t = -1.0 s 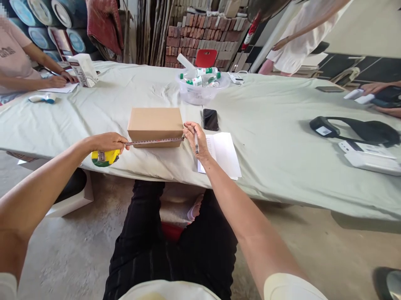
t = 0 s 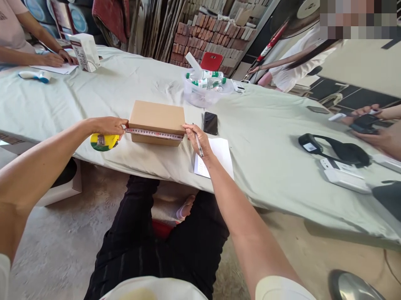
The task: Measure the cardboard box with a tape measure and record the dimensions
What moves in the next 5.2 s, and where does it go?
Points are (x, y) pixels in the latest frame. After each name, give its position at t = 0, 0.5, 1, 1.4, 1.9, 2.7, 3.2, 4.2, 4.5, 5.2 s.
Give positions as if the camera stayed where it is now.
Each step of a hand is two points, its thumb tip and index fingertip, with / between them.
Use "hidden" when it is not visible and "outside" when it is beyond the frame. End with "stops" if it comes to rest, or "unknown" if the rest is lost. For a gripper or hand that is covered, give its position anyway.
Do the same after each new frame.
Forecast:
brown cardboard box: (157, 122) (157, 122) (157, 122) (157, 122) (157, 122) (143, 125) (151, 122) stops
yellow and green tape measure: (105, 141) (106, 143) (107, 142) (107, 142) (107, 151) (138, 207) (139, 205) (157, 191) stops
pen: (199, 144) (195, 145) (195, 144) (197, 144) (197, 138) (176, 145) (186, 136) (193, 121) stops
left hand: (123, 138)/(126, 136) (124, 138)/(125, 137) (124, 136)/(126, 137) (124, 138)/(127, 137) (125, 145)/(124, 145) (147, 179)/(148, 183) (148, 178)/(147, 182) (158, 168)/(158, 170) stops
right hand: (185, 130)/(181, 128) (180, 139)/(181, 127) (182, 137)/(181, 128) (185, 133)/(183, 127) (185, 126)/(186, 118) (157, 148)/(164, 127) (170, 133)/(173, 121) (180, 111)/(178, 115) stops

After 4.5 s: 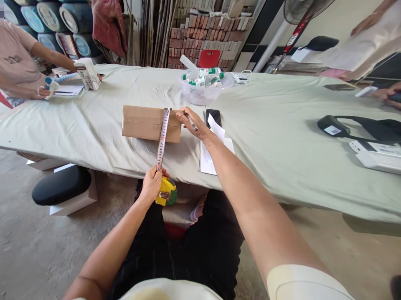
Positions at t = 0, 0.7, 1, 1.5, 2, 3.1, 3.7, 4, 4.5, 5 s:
brown cardboard box: (152, 124) (152, 125) (151, 126) (149, 131) (146, 136) stops
yellow and green tape measure: (166, 193) (166, 193) (167, 193) (163, 183) (174, 190) (199, 194) stops
pen: (190, 121) (190, 123) (189, 124) (188, 134) (237, 151) (243, 173) (240, 171) (241, 172) stops
left hand: (163, 171)/(164, 172) (161, 172)/(165, 174) (161, 172)/(165, 174) (156, 161)/(156, 163) (173, 166)/(173, 170) (203, 174)/(204, 176) stops
right hand: (176, 113)/(176, 117) (177, 116)/(176, 118) (177, 116)/(177, 118) (172, 125)/(174, 119) (229, 135)/(220, 133) (220, 165)/(219, 168) stops

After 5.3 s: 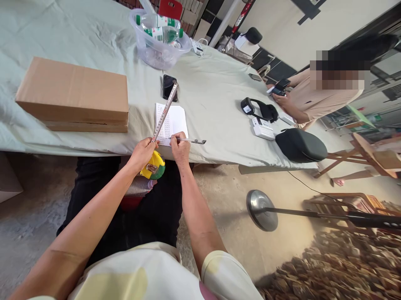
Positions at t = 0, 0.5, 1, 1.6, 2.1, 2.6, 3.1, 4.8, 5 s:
pen: (189, 140) (188, 140) (190, 140) (190, 141) (191, 141) (201, 146) (187, 156) (184, 152) (184, 153)
right hand: (173, 136)/(173, 140) (175, 136)/(174, 140) (175, 136)/(175, 141) (175, 136)/(175, 140) (176, 136)/(176, 141) (188, 135)/(185, 138) (186, 143)/(187, 137) (184, 144)/(185, 138) (184, 145)/(184, 139)

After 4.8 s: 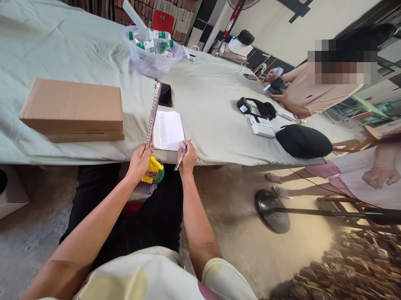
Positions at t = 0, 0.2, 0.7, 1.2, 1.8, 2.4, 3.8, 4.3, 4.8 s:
brown cardboard box: (75, 110) (75, 110) (75, 110) (75, 110) (75, 110) (75, 110) (66, 119) (62, 115) (69, 111)
yellow and green tape measure: (154, 171) (154, 172) (155, 174) (155, 174) (154, 175) (125, 190) (107, 207) (109, 199) (79, 201)
pen: (182, 156) (182, 156) (190, 156) (177, 155) (183, 146) (183, 148) (123, 141) (124, 138) (125, 116)
left hand: (150, 151)/(152, 153) (152, 150)/(154, 154) (157, 154)/(157, 157) (155, 155)/(156, 157) (156, 156)/(157, 158) (127, 163)/(129, 168) (103, 173)/(105, 179) (105, 170)/(106, 175) (90, 171)/(91, 180)
right hand: (181, 148)/(182, 142) (181, 149)/(181, 143) (188, 145)/(188, 141) (169, 133)/(168, 128) (175, 134)/(173, 133) (168, 132)/(165, 133) (107, 127)/(123, 104) (109, 125)/(123, 102) (107, 107)/(118, 95)

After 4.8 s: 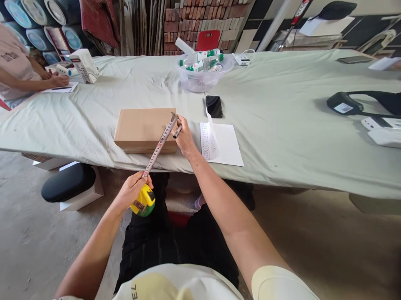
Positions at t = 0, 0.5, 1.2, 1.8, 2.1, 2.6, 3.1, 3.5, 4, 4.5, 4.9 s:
brown cardboard box: (146, 131) (144, 134) (144, 134) (144, 134) (144, 134) (144, 134) (156, 132) (158, 127) (158, 124) (157, 121) (157, 120)
yellow and green tape measure: (143, 200) (103, 183) (96, 169) (106, 164) (112, 162) (115, 172) (134, 193) (147, 204) (161, 196) (166, 191) (168, 191)
pen: (178, 131) (187, 129) (181, 145) (193, 145) (197, 145) (202, 142) (192, 145) (198, 142) (197, 130) (195, 124) (195, 125)
left hand: (151, 177)/(151, 184) (123, 170)/(123, 174) (115, 158)/(117, 159) (125, 153)/(123, 152) (129, 149)/(129, 150) (131, 160)/(129, 161) (140, 174)/(136, 175) (151, 178)/(146, 182) (162, 173)/(164, 174) (161, 171)/(165, 172) (163, 170)/(167, 172)
right hand: (166, 124)/(173, 114) (178, 122)/(177, 121) (166, 144)/(170, 133) (178, 143)/(181, 134) (182, 143)/(185, 133) (188, 135)/(188, 133) (180, 144)/(180, 131) (186, 136)/(186, 122) (185, 122)/(184, 114) (182, 116)/(182, 109) (183, 115)/(183, 108)

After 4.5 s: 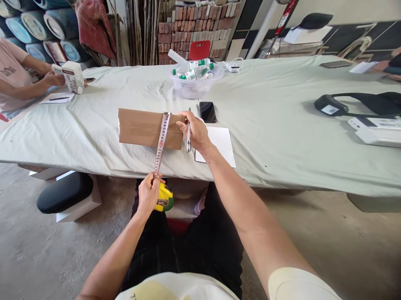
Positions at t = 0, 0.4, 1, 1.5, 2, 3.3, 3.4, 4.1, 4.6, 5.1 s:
yellow and green tape measure: (164, 197) (165, 198) (161, 186) (193, 184) (196, 182) (201, 185) stops
pen: (189, 131) (189, 131) (191, 153) (232, 162) (225, 165) (247, 165) (244, 165) (242, 162) stops
left hand: (158, 178)/(162, 178) (160, 177)/(164, 178) (154, 163)/(156, 166) (194, 161)/(196, 164) (197, 161)/(198, 163) (203, 164)/(204, 166) stops
right hand: (176, 123)/(176, 117) (176, 123)/(177, 116) (182, 143)/(182, 132) (228, 148)/(224, 142) (220, 150)/(217, 146) (229, 151)/(218, 154) (223, 153)/(218, 155) (217, 155)/(218, 162) stops

